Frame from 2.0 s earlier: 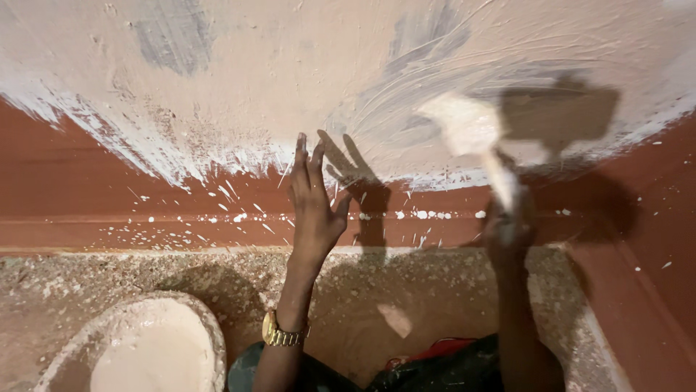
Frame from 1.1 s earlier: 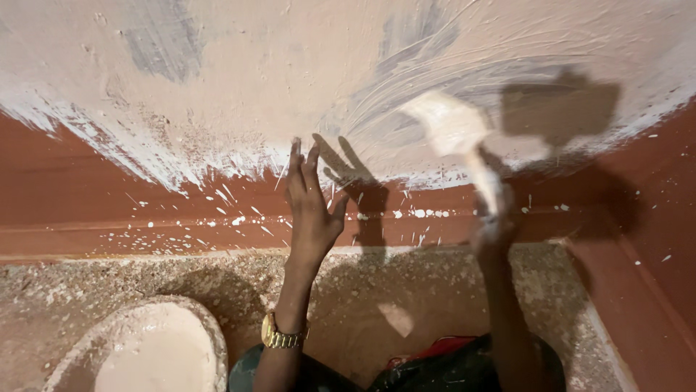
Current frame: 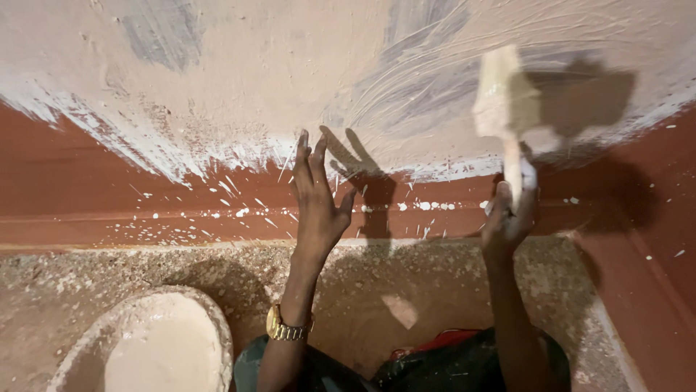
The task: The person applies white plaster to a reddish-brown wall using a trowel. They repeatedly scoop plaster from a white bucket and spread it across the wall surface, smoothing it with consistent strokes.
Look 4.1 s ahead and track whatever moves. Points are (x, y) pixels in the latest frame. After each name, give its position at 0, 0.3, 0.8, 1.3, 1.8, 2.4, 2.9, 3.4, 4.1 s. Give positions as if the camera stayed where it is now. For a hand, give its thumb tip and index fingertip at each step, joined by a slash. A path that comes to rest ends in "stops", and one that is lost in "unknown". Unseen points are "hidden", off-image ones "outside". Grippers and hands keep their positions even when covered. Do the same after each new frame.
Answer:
wide plaster-coated paintbrush: (508, 117) (440, 138) (484, 124) (412, 147) (504, 116) (398, 160) (495, 119) (434, 151) (530, 127)
right hand: (504, 186)/(517, 163) (451, 196)/(461, 172) (494, 186)/(513, 164) (438, 194)/(444, 173) (512, 181)/(526, 162) (437, 191)/(440, 171) (500, 181)/(516, 159) (439, 203)/(451, 179) (525, 180)/(550, 156)

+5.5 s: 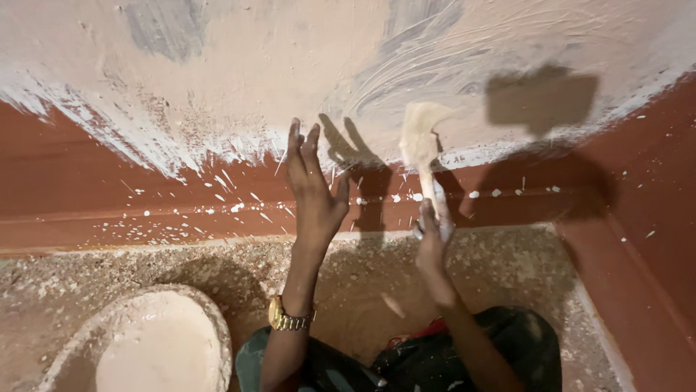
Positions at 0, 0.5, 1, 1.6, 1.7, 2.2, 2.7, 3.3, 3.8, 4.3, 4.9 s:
wide plaster-coated paintbrush: (421, 150) (539, 102) (495, 107) (500, 117) (536, 114) (438, 142) (597, 77) (538, 109) (450, 143) (527, 108) (450, 140)
left hand: (345, 174)/(315, 127) (349, 175)/(320, 128) (351, 177)/(327, 133) (357, 180)/(337, 139) (357, 181)/(340, 139) (360, 180)/(340, 137) (358, 173)/(330, 133) (355, 172)/(350, 146) (347, 170)/(343, 146) (354, 167)/(340, 142) (349, 181)/(337, 151)
right hand: (430, 192)/(439, 174) (580, 150)/(603, 131) (481, 162)/(500, 142) (525, 162)/(552, 141) (547, 166)/(577, 146) (451, 185)/(471, 163) (564, 135)/(586, 119) (524, 148)/(539, 134) (476, 172)/(489, 148) (512, 156)/(527, 138) (470, 188)/(478, 168)

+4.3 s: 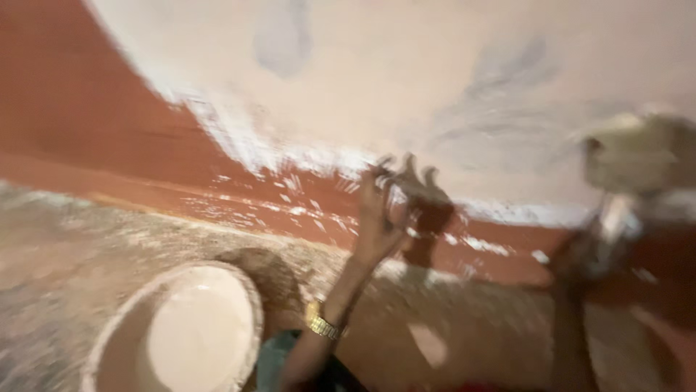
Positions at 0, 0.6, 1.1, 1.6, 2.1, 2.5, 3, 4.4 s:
wide plaster-coated paintbrush: (628, 177) (525, 193) (553, 146) (546, 167) (473, 182) (601, 160) (481, 179) (510, 171)
left hand: (415, 199)/(407, 172) (407, 211)/(402, 181) (395, 205)/(391, 176) (404, 213)/(402, 181) (401, 213)/(399, 182) (398, 210)/(395, 179) (397, 210)/(393, 180) (406, 207)/(402, 177)
right hand: (598, 227)/(621, 210) (539, 250)/(552, 230) (567, 223)/(583, 203) (563, 228)/(577, 209) (508, 228)/(514, 210) (577, 223)/(603, 203) (507, 229)/(521, 207) (524, 228)/(538, 206)

